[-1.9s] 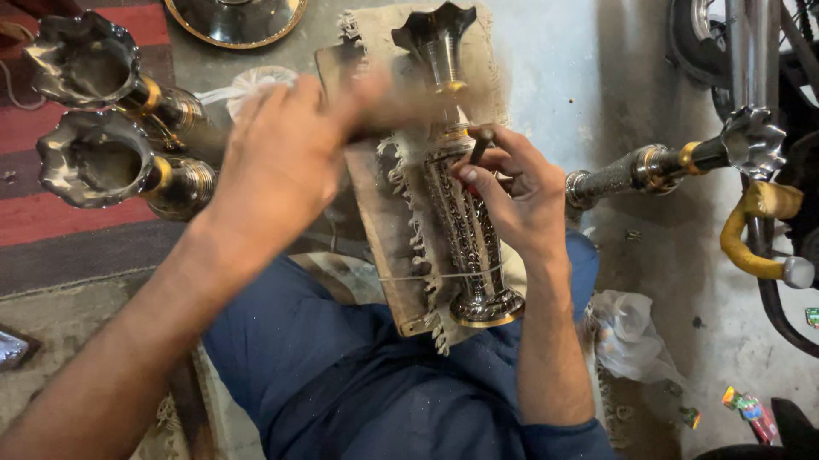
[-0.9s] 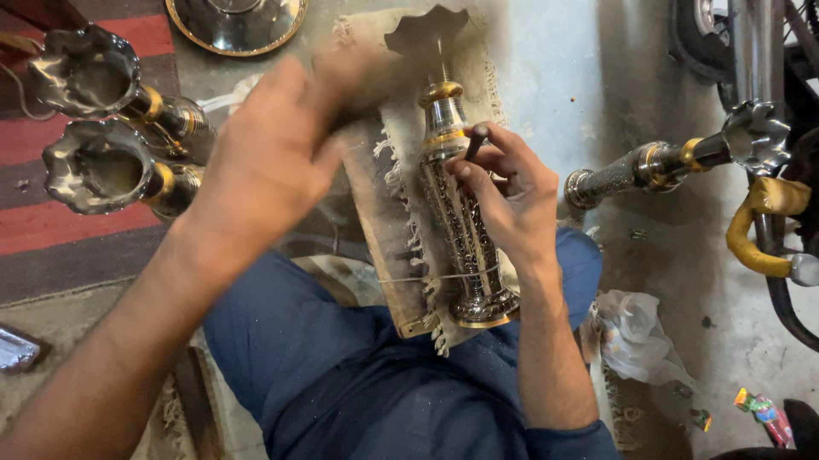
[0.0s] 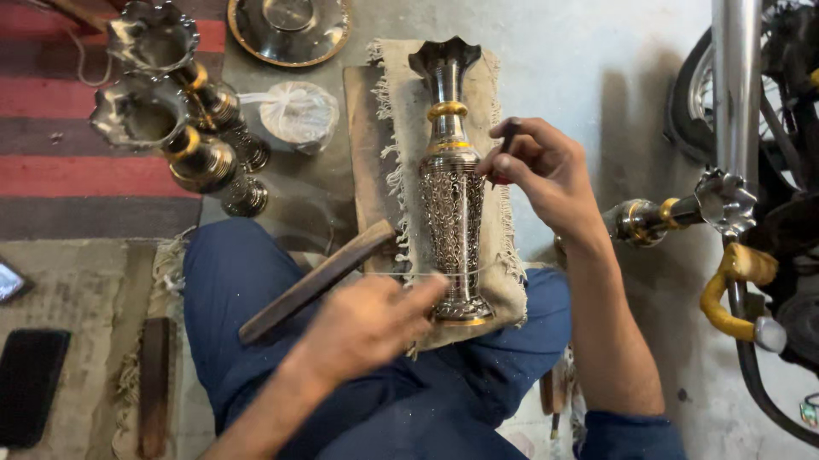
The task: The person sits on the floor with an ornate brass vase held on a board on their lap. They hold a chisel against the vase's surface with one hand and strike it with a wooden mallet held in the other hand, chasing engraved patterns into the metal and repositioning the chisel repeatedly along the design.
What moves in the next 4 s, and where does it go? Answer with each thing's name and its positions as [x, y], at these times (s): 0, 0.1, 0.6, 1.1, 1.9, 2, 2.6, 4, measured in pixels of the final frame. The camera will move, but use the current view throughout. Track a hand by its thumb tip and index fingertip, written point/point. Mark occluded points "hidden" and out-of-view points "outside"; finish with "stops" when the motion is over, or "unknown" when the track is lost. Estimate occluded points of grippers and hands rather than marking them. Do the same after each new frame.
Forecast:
wooden mallet stick: [317, 281] [317, 281] [321, 278] [321, 230] [344, 179] [339, 172] [338, 178] [345, 176]
small steel chisel: [503, 151] [491, 144] [450, 156] [444, 160] [438, 161] [439, 163] [443, 167] [447, 166]
left hand: [420, 331]/[438, 283] [436, 329]/[476, 306] [379, 302]/[380, 245] [334, 271]/[321, 240] [335, 217]/[341, 144] [333, 214]/[334, 141] [329, 205]/[336, 136] [333, 206]/[338, 133]
right hand: [497, 157]/[494, 134] [485, 158]/[483, 127] [454, 169]/[446, 135] [447, 179]/[437, 139] [446, 180]/[433, 141] [445, 181]/[429, 143] [448, 184]/[431, 144] [453, 183]/[433, 151]

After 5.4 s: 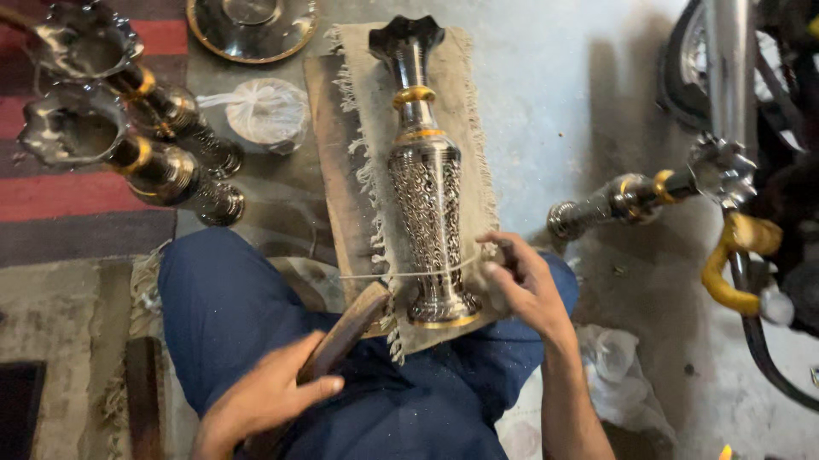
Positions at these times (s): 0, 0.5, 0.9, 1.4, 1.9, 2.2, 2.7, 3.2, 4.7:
wooden mallet stick: [320, 364] [317, 365] [317, 365] [320, 365] [275, 308] [298, 311] [315, 275] [336, 244] [318, 218]
small steel chisel: [507, 262] [518, 246] [519, 207] [553, 274] [502, 267] [484, 267] [473, 266] [473, 265] [463, 268]
thin white string loop: [416, 273] [429, 275] [425, 219] [394, 235] stops
left hand: [334, 377]/[333, 342] [372, 286]/[370, 280] [370, 206]/[362, 213] [341, 376]/[344, 334] [343, 323]/[317, 266] [365, 313]/[342, 269] [322, 301]/[318, 243] [329, 265]/[353, 202] [326, 225]/[371, 176]
right hand: [492, 269]/[486, 247] [497, 249]/[496, 240] [492, 207]/[493, 199] [547, 287]/[547, 271] [485, 280]/[504, 253] [472, 276]/[482, 251] [468, 274]/[479, 248] [462, 276]/[478, 250] [456, 279]/[469, 246]

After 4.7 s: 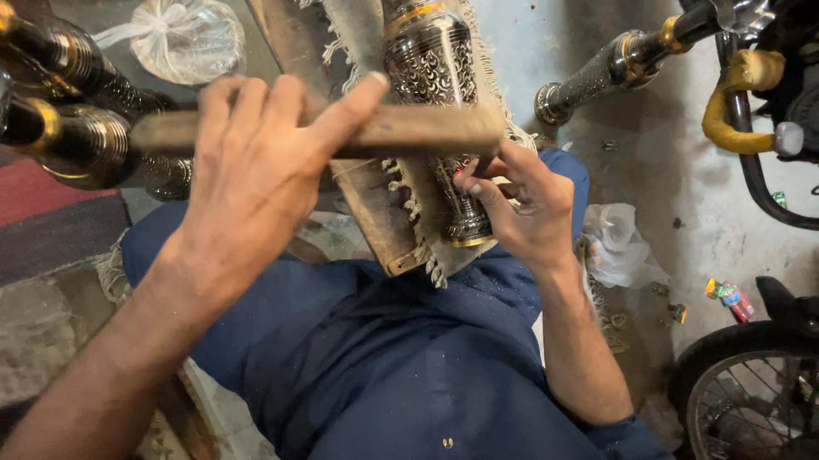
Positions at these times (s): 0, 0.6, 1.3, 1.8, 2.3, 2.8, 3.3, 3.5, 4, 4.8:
wooden mallet stick: [320, 133] [346, 142] [376, 116] [393, 91] [355, 84] [363, 81] [358, 134] [381, 84] [408, 77] [383, 68]
small steel chisel: [481, 167] [498, 155] [487, 165] [483, 167] [482, 169] [483, 165] [486, 161] [481, 161] [478, 161] [472, 165]
left hand: [319, 149]/[371, 63] [313, 177]/[361, 95] [356, 168]/[412, 53] [330, 140]/[401, 52] [327, 115]/[401, 30] [326, 113]/[420, 33] [376, 187]/[348, 115] [352, 171]/[340, 87] [366, 124]/[434, 22] [349, 120]/[412, 20]
right hand: [474, 182]/[485, 139] [487, 168]/[506, 122] [476, 185]/[500, 143] [469, 182]/[485, 143] [471, 184]/[483, 143] [472, 180]/[490, 133] [473, 180]/[487, 130] [470, 180]/[487, 136] [464, 179]/[482, 135] [463, 178]/[468, 148]

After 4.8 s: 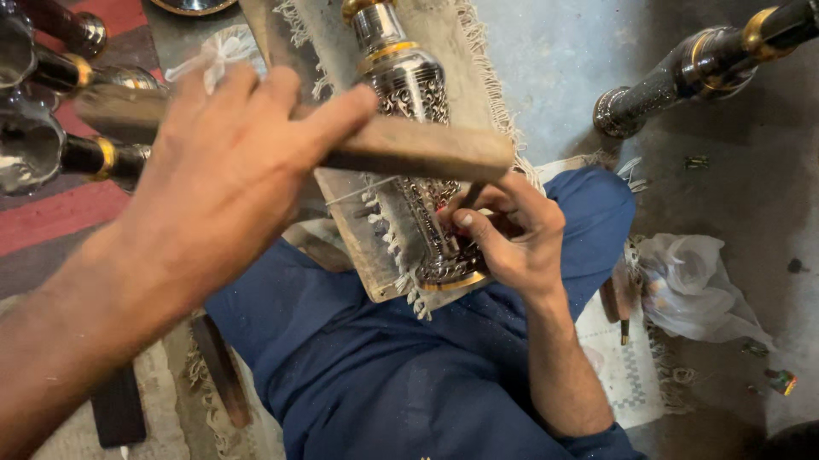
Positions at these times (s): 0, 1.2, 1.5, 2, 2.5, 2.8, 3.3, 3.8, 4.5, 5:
wooden mallet stick: [301, 134] [272, 170] [297, 230] [288, 243] [296, 233] [304, 213] [298, 180] [282, 197] [277, 190] [298, 168]
small steel chisel: [470, 198] [536, 170] [572, 173] [630, 176] [482, 187] [470, 196] [470, 192] [467, 196] [463, 200] [479, 188]
left hand: [306, 168]/[351, 75] [272, 218]/[265, 147] [323, 234]/[290, 167] [522, 263]/[529, 254] [297, 222]/[288, 189] [321, 247]/[306, 209] [304, 226]/[277, 141] [295, 212]/[307, 145] [287, 190]/[305, 126] [301, 188]/[320, 108]
right hand: [460, 210]/[464, 181] [531, 173]/[547, 139] [565, 177]/[588, 144] [610, 179]/[643, 147] [474, 205]/[480, 157] [468, 211]/[469, 173] [464, 205]/[472, 171] [461, 208]/[469, 170] [458, 210]/[466, 169] [474, 204]/[486, 163]

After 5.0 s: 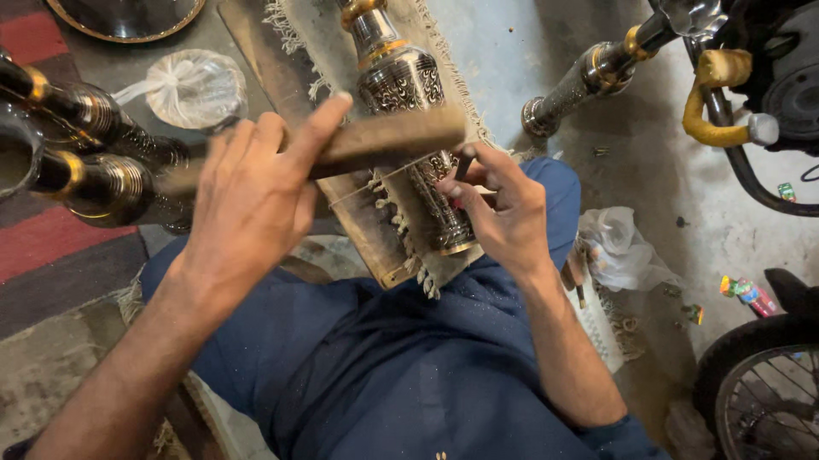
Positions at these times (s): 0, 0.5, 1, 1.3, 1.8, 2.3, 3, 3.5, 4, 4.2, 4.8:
wooden mallet stick: [314, 153] [335, 175] [324, 146] [343, 144] [352, 124] [321, 130] [330, 150] [360, 115] [323, 114] [314, 113] [309, 95]
left hand: [308, 179]/[342, 91] [333, 209]/[330, 130] [319, 181]/[359, 88] [303, 169]/[366, 93] [318, 158]/[357, 70] [313, 148]/[371, 71] [363, 198]/[353, 112] [338, 159]/[374, 75] [321, 154]/[375, 63] [310, 153]/[364, 70] [310, 116]/[381, 54]

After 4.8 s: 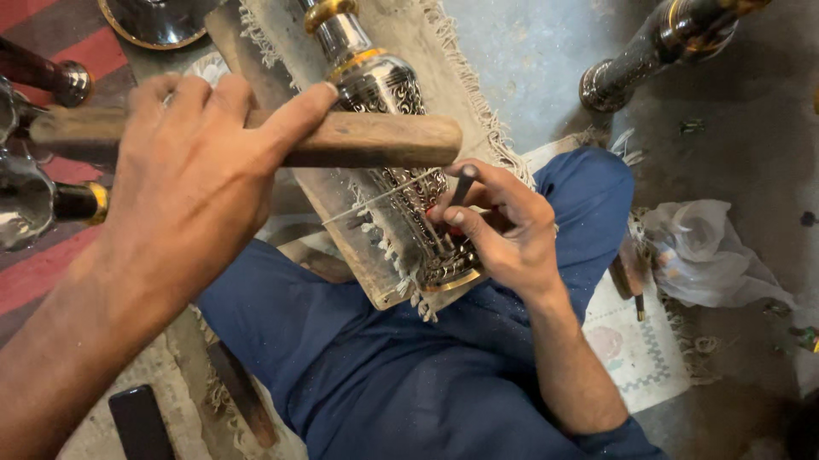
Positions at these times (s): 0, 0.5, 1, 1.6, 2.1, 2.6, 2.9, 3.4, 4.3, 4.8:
wooden mallet stick: [250, 137] [294, 110] [294, 241] [289, 251] [290, 249] [310, 232] [321, 218] [297, 217] [284, 204] [276, 189]
small steel chisel: [458, 194] [459, 189] [541, 159] [636, 147] [476, 175] [454, 193] stops
left hand: [268, 150]/[326, 78] [275, 154]/[333, 82] [310, 268]/[310, 218] [525, 248]/[531, 237] [297, 234]/[297, 228] [320, 268]/[294, 222] [309, 253]/[292, 188] [286, 243]/[275, 175] [265, 216]/[271, 161] [268, 199]/[283, 134]
right hand: [451, 211]/[454, 168] [457, 211]/[459, 167] [532, 170]/[545, 136] [620, 151]/[649, 114] [469, 195]/[468, 154] [454, 208]/[450, 172] [453, 203]/[451, 164] [450, 205]/[448, 167] [450, 210]/[449, 169] [446, 206]/[452, 163]

